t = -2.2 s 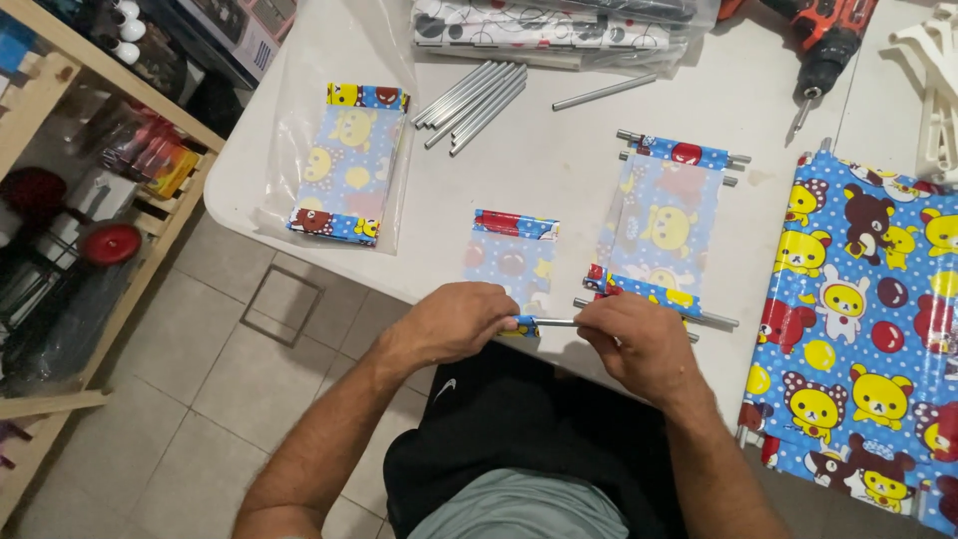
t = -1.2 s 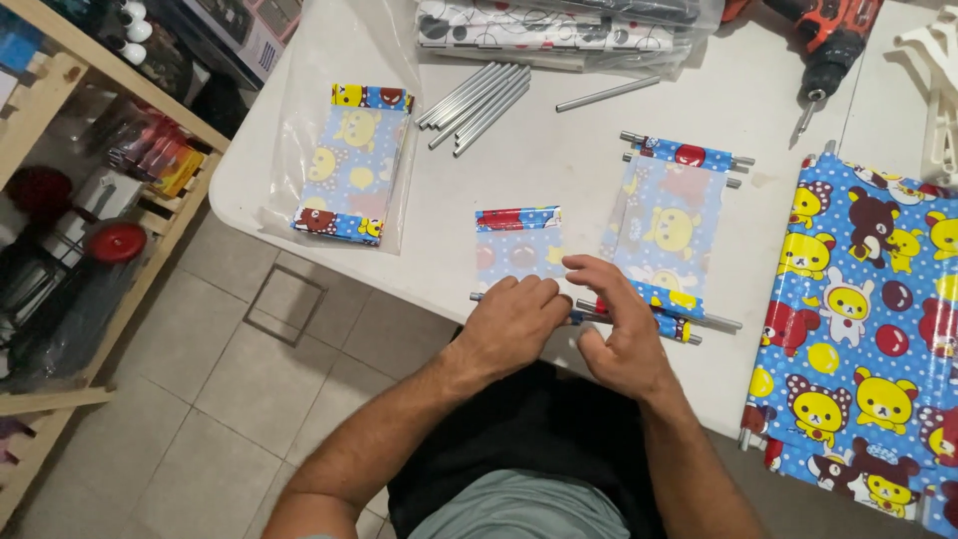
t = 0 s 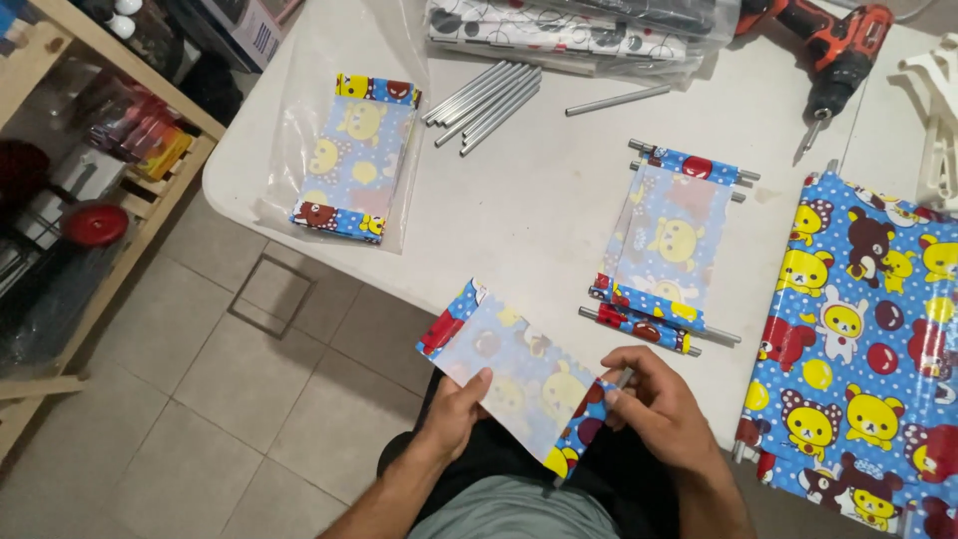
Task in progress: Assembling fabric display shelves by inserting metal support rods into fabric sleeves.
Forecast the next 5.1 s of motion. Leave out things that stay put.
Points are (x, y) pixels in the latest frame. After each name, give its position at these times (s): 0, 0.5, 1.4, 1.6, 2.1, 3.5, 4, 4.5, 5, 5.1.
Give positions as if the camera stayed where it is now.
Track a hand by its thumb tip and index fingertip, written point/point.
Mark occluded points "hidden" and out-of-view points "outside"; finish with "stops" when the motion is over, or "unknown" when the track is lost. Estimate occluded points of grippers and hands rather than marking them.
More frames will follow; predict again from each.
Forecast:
small blue bear-print fabric panel: (516, 382) (671, 234) stops
small blue bear-print fabric panel with yellow hem: (356, 157) (356, 157) (356, 157) (356, 157) (356, 150) (418, 238) (444, 243) stops
short silver metal rod: (590, 428) (647, 326) (644, 313) stops
short silver metal rod: (617, 100) (617, 100) (683, 271) (648, 345) (641, 395) (557, 337) (556, 341) (545, 339) stops
left hand: (488, 369)/(479, 375) (652, 218)/(648, 182) (606, 277)/(618, 265) (554, 350)/(564, 336) (363, 236)/(361, 211) (459, 309)/(462, 301) (489, 326)/(485, 313) (493, 324)/(485, 312) (495, 328)/(484, 311) (498, 330)/(486, 311)
right hand: (610, 389)/(604, 364) (702, 354)/(736, 328) (641, 358)/(659, 322) (606, 338)/(596, 352) (609, 382)/(597, 395) (561, 351)/(550, 323) (560, 358)/(556, 334) (554, 353)/(544, 336) stops

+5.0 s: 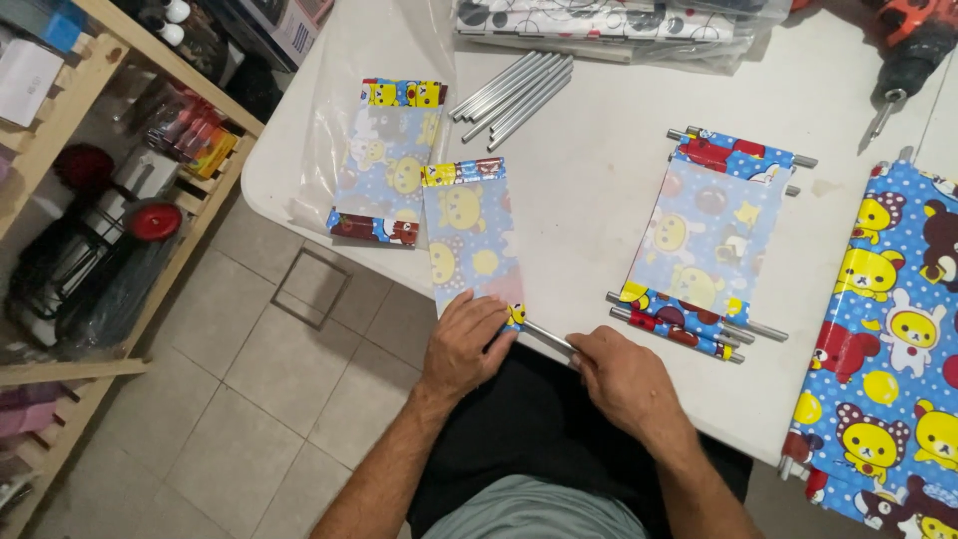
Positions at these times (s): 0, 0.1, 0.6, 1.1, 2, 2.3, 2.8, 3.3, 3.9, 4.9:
small blue bear-print fabric panel with yellow hem: (473, 244) (473, 243) (483, 247) (491, 248) (508, 251) (514, 250) (523, 257) (524, 255) (540, 271) (582, 305)
short silver metal rod: (566, 346) (566, 345) (569, 340) (565, 331) (568, 327) (570, 325) (573, 326) (568, 318) (573, 329) (574, 374)
left hand: (520, 331)/(510, 313) (523, 333)/(511, 313) (525, 337)/(516, 319) (520, 338)/(516, 322) (523, 325)/(522, 315) (537, 327)/(531, 316) (556, 333)/(539, 318) (536, 326)/(524, 309) (576, 339)/(554, 330) (614, 397)/(607, 379)
right hand: (574, 356)/(567, 342) (577, 353)/(570, 345) (582, 344)/(578, 340) (576, 339)/(570, 338) (584, 340)/(575, 330) (596, 339)/(582, 333) (608, 340)/(593, 333) (609, 344)/(597, 326) (605, 343)/(593, 332) (614, 301)/(610, 257)

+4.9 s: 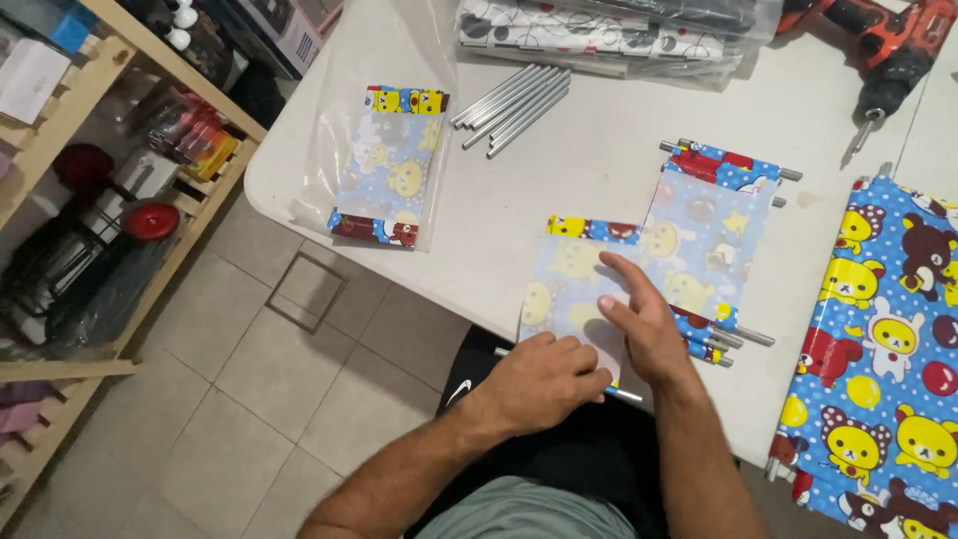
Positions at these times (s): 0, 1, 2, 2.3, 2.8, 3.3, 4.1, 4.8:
small blue bear-print fabric panel with yellow hem: (578, 302) (640, 267) (638, 271) (644, 269) (647, 270) (658, 284) (701, 308) (700, 251)
short silver metal rod: (569, 374) (586, 342) (586, 342) (586, 342) (586, 342) (594, 339) (629, 347) (670, 329)
short silver metal rod: hidden (598, 170) (814, 249) (793, 225) (794, 216) (796, 228) (793, 244) (752, 161)
left hand: (608, 393)/(601, 376) (550, 221)/(551, 203) (706, 211)/(714, 217) (707, 210)/(716, 214) (705, 204)/(720, 209) (739, 221)/(757, 221) (786, 255)/(779, 253) (765, 165)/(784, 151)
right hand: (608, 300)/(604, 259) (673, 310)/(697, 276) (811, 266)/(786, 252) (790, 233)/(764, 228) (795, 232)/(769, 228) (803, 240)/(783, 230) (901, 242)/(842, 219) (712, 362)/(763, 332)

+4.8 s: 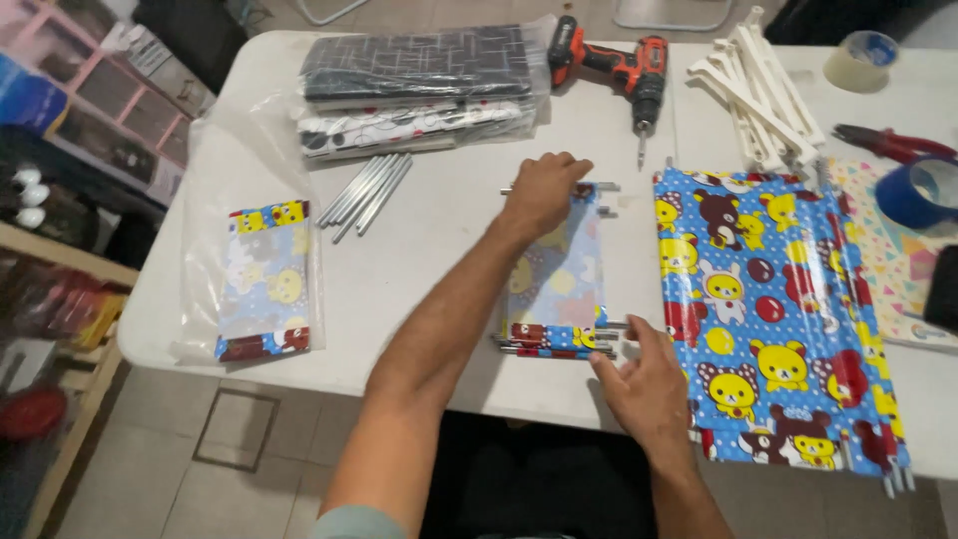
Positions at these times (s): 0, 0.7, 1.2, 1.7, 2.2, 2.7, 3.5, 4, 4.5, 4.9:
small blue bear-print fabric panel with brown hem: (265, 281) (265, 281) (265, 281) (265, 281) (265, 267) (453, 323) (451, 342) (456, 349) (459, 332) (458, 331)
short silver metal rod: hidden hidden (419, 251) (543, 361) (537, 372) (557, 395) (548, 423) (527, 417) (454, 377) (453, 385)
short silver metal rod: hidden hidden (423, 248) (546, 356) (542, 367) (543, 394) (535, 422) (530, 423) (478, 371) (484, 373)
left hand: (578, 188)/(588, 174) (376, 221)/(364, 218) (414, 278)/(409, 283) (359, 359)/(352, 343) (276, 321)/(278, 318) (477, 377)/(472, 370) (478, 403)/(474, 387) (480, 408)/(475, 392) (474, 388)/(469, 381) (481, 391)/(478, 383)
right hand: (593, 360)/(625, 320) (550, 413)/(556, 404) (531, 404)/(531, 381) (530, 365)/(519, 373) (527, 376)/(513, 379) (551, 408)/(541, 394) (545, 434)/(538, 424) (534, 424)/(527, 409) (474, 382)/(481, 384) (476, 367)/(478, 383)

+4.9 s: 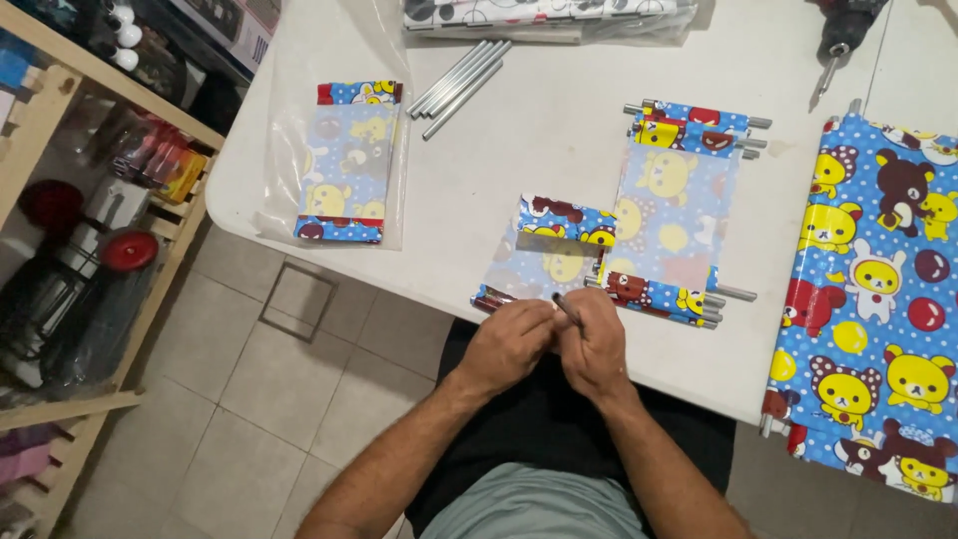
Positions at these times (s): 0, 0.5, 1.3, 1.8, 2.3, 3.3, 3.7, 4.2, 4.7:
small blue bear-print fabric panel with yellow hem: (672, 217) (672, 217) (672, 217) (672, 217) (672, 217) (715, 284) (767, 316) (718, 261) (692, 258)
small blue bear-print fabric panel with brown hem: (546, 262) (553, 260) (556, 249) (556, 249) (551, 251) (613, 263) (679, 289) (667, 279) (651, 265)
short silver metal rod: (698, 136) (698, 136) (698, 136) (698, 136) (698, 136) (680, 164) (705, 190) (702, 146) (666, 171)
short silver metal rod: (527, 316) (534, 324) (534, 324) (534, 324) (534, 322) (570, 320) (610, 334) (659, 368) (658, 349)
short silver metal rod: (572, 314) (667, 343) (667, 176) (657, 172) (612, 172) (640, 160) (706, 240) (705, 137) (663, 183)
left hand: (562, 331)/(558, 322) (587, 189)/(605, 161) (597, 170)/(607, 170) (597, 167)/(612, 164) (613, 173)/(621, 171) (690, 170)/(717, 160) (707, 265)/(787, 243) (700, 153)/(734, 146) (655, 191)/(660, 160)
right hand: (565, 307)/(562, 323) (653, 336)/(645, 338) (693, 167)/(679, 174) (679, 170)/(665, 176) (663, 181)/(648, 153) (619, 341)/(613, 333) (618, 350)/(632, 328) (743, 378)/(750, 356) (721, 376)/(750, 346)

